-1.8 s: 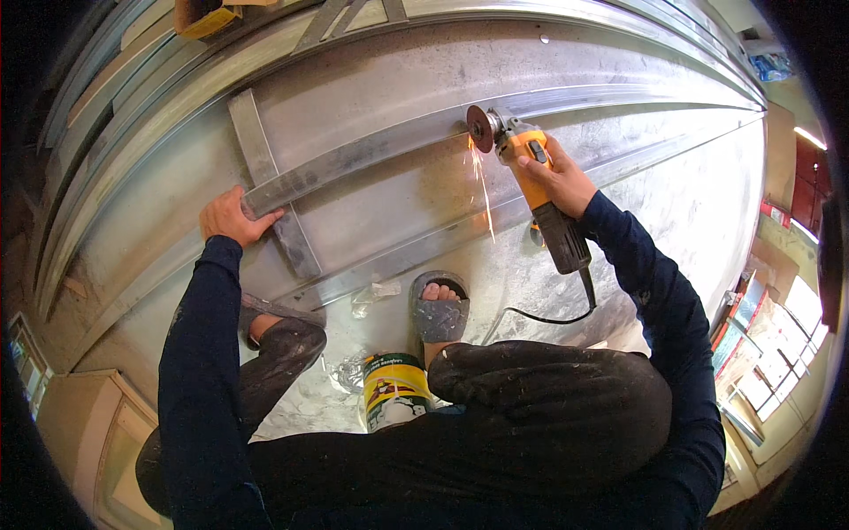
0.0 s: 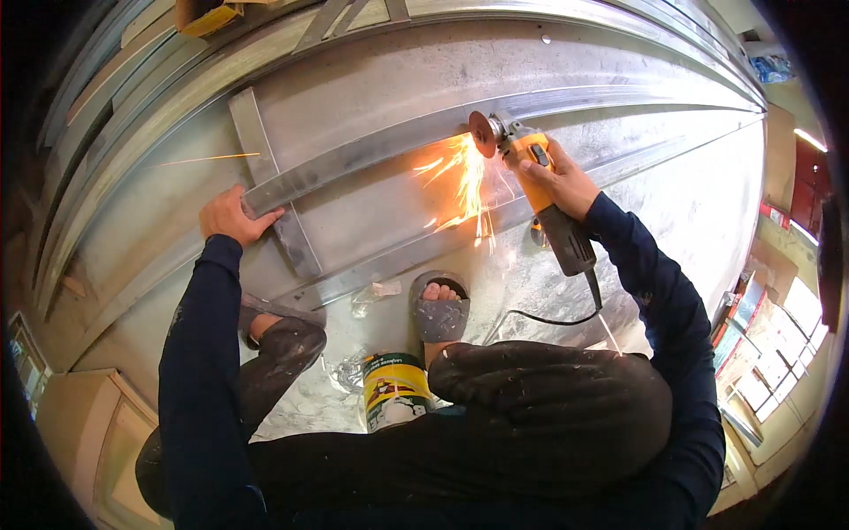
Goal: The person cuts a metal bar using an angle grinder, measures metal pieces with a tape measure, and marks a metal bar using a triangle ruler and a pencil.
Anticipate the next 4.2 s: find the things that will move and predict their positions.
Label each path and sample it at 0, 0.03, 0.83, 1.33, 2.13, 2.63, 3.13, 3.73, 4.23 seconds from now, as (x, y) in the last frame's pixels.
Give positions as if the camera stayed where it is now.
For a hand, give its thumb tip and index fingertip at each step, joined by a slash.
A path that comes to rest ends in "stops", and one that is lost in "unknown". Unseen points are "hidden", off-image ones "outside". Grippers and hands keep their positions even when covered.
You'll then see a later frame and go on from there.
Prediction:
orange and black angle grinder: (540, 189) (540, 191) (540, 187) (539, 184) (537, 175) (537, 174) stops
right hand: (524, 163)/(532, 139) (524, 164)/(532, 140) (519, 162)/(526, 136) (523, 148)/(520, 127) (516, 148)/(520, 125) (516, 150)/(522, 124) (516, 138)/(523, 116) (519, 143)/(521, 121) (517, 138)/(527, 117)

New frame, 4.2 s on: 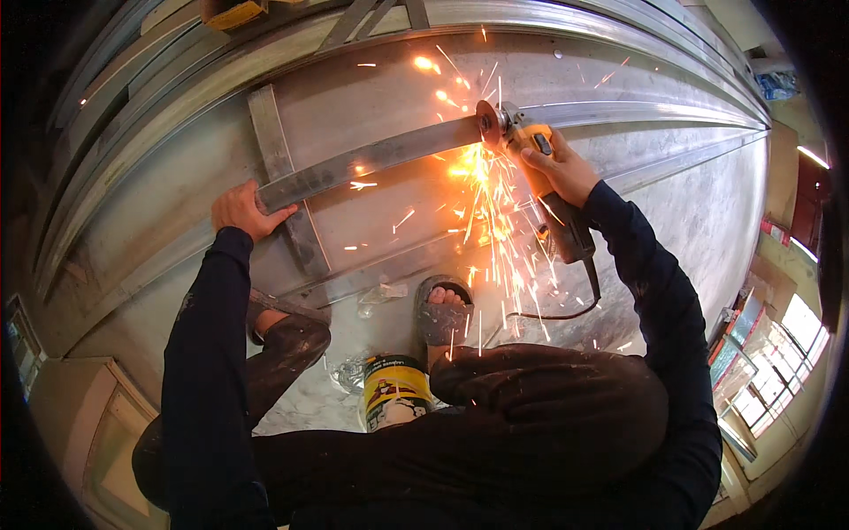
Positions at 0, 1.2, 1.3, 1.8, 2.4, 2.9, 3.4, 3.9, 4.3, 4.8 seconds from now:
orange and black angle grinder: (544, 179) (556, 181) (551, 171) (570, 170) (586, 186) (567, 196) (556, 205) (548, 192) (543, 186) (541, 182)
long rectangular metal bar: (329, 171) (320, 157) (317, 155) (307, 164) (281, 131) (269, 163) (293, 167) stops
left hand: (292, 208)/(255, 206) (274, 195)/(248, 177) (271, 198)/(246, 177) (289, 197)/(267, 179) (239, 160)/(214, 171) (218, 195)/(196, 195) (235, 211)/(224, 201) (249, 203)/(235, 195) (248, 200)/(229, 195) (249, 201)/(228, 194)
right hand: (525, 150)/(534, 129) (546, 149)/(550, 126) (537, 138)/(540, 119) (567, 167)/(558, 144) (593, 161)/(591, 148) (571, 172)/(569, 150) (554, 181)/(558, 152) (538, 165)/(545, 138) (530, 160)/(539, 135) (527, 155)/(540, 127)

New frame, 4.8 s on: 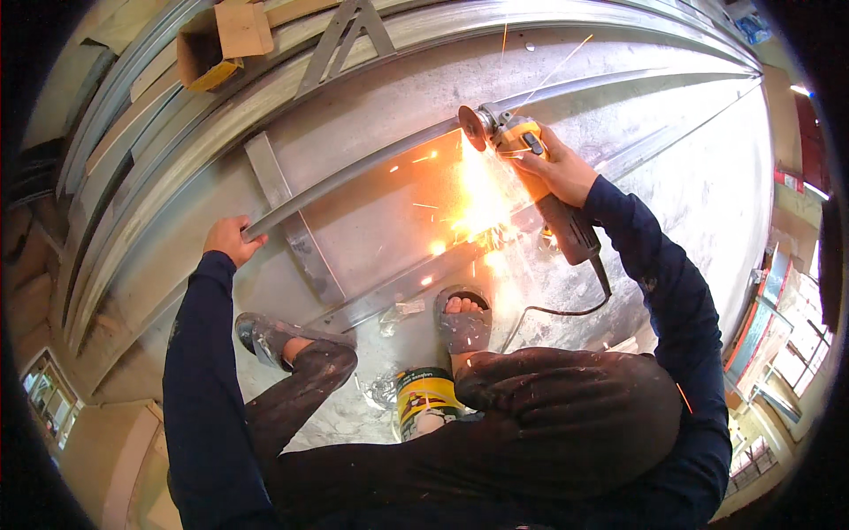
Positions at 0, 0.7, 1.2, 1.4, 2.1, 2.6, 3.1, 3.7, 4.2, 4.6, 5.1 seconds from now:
orange and black angle grinder: (536, 179) (535, 173) (533, 171) (535, 176) (591, 200) (687, 251) (613, 195) (548, 235) (541, 238) stops
long rectangular metal bar: (300, 200) (298, 203) (299, 200) (299, 201) (289, 199) (290, 226) (294, 250) (308, 249) stops
left hand: (264, 239)/(244, 236) (265, 238)/(246, 235) (263, 238)/(247, 235) (264, 237)/(247, 234) (258, 222)/(236, 228) (295, 256)/(267, 244) (305, 273)/(269, 266) (306, 271)/(272, 267) (299, 270)/(270, 268) (304, 274)/(274, 272) (293, 272)/(275, 266)
right hand: (516, 155)/(527, 124) (516, 152)/(521, 124) (513, 151)/(520, 119) (513, 157)/(516, 127) (579, 200)/(592, 161) (669, 270)/(700, 237) (603, 219)/(615, 176) (533, 240)/(545, 191) (524, 244)/(541, 194) (519, 247)/(538, 197) (525, 252)/(548, 194)

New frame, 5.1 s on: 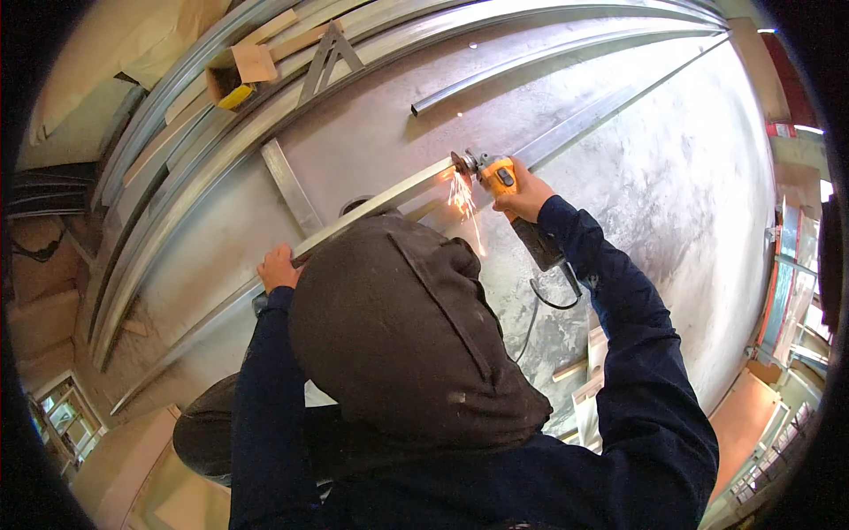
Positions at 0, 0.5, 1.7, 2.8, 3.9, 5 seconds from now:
long rectangular metal bar: (312, 242) (306, 251) (291, 264) (275, 247) (275, 248) (207, 234)
left hand: (304, 263)/(289, 257) (295, 255)/(289, 250) (300, 256)/(290, 254) (288, 231)/(285, 225) (316, 233)/(313, 213) (210, 239)/(189, 233)
right hand: (495, 206)/(511, 158) (504, 213)/(518, 167) (500, 209)/(512, 166) (578, 234)/(557, 235) (421, 171)/(413, 142) (509, 270)/(511, 246)

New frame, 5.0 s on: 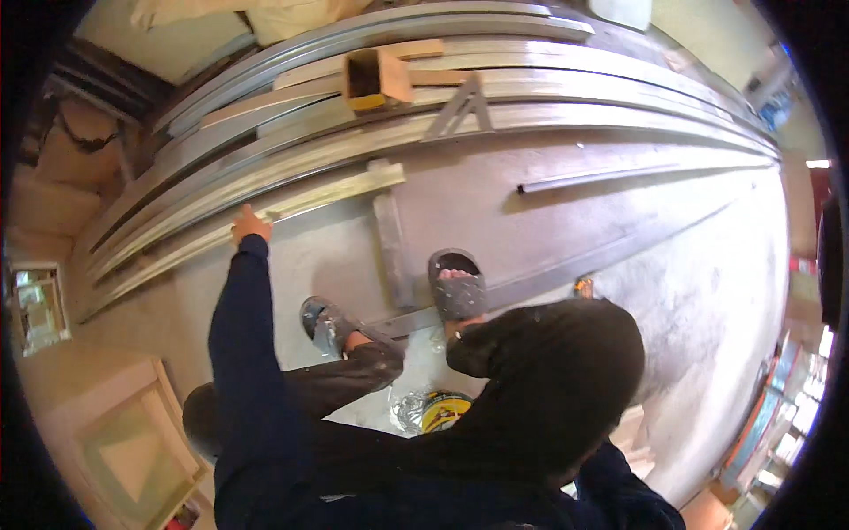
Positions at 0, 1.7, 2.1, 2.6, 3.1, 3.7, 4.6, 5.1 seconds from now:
long silver metal bar: (643, 170) (631, 172) (508, 207) (456, 219) (369, 249) (306, 270) (168, 485) (168, 485)
left hand: (268, 222)/(248, 207) (401, 413)/(399, 392) (407, 423)/(398, 406) (411, 425)/(397, 406) (427, 423)/(417, 401) (437, 411)/(428, 399) (387, 388)/(401, 370) unknown
right hand: (549, 352)/(556, 332) (558, 190)/(561, 180) (403, 243)/(403, 221) (571, 207)/(560, 178) (482, 214)/(477, 206) (507, 222)/(496, 186) (469, 203)/(453, 186) (703, 432)/(703, 422)

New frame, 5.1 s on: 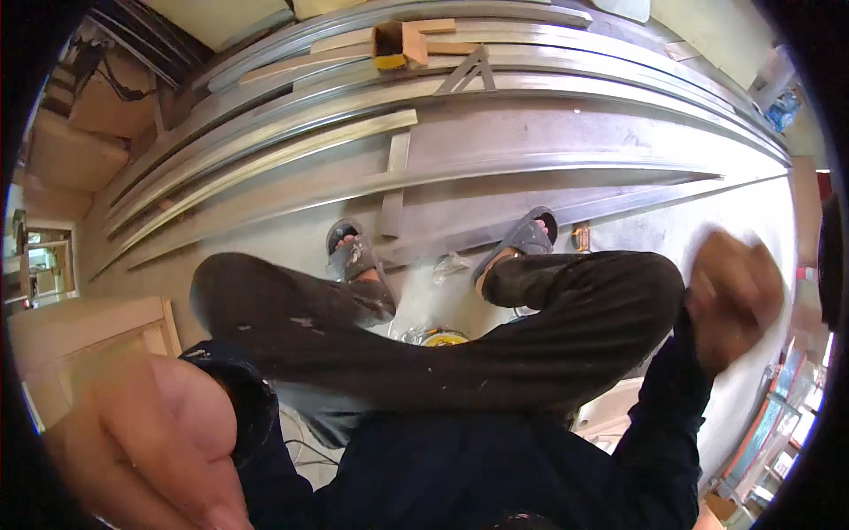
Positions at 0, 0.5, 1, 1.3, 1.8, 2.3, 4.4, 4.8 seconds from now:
clear safety glasses: hidden (527, 423) (513, 95) (238, 149) (240, 327) (262, 341) (308, 341) (336, 347)
left hand: outside (398, 453)/(358, 425) (325, 238)/(310, 188) (173, 228)/(141, 181) (249, 371)/(218, 330) (232, 386)/(196, 348) (489, 302)/(489, 290) (484, 277)/(485, 264)
right hand: (699, 268)/(695, 256) (712, 487)/(772, 421) (586, 113)/(564, 75) (328, 149)/(316, 63) (309, 293)/(253, 293) (342, 325)/(289, 271) (344, 305)/(324, 289) (366, 290)/(353, 279)

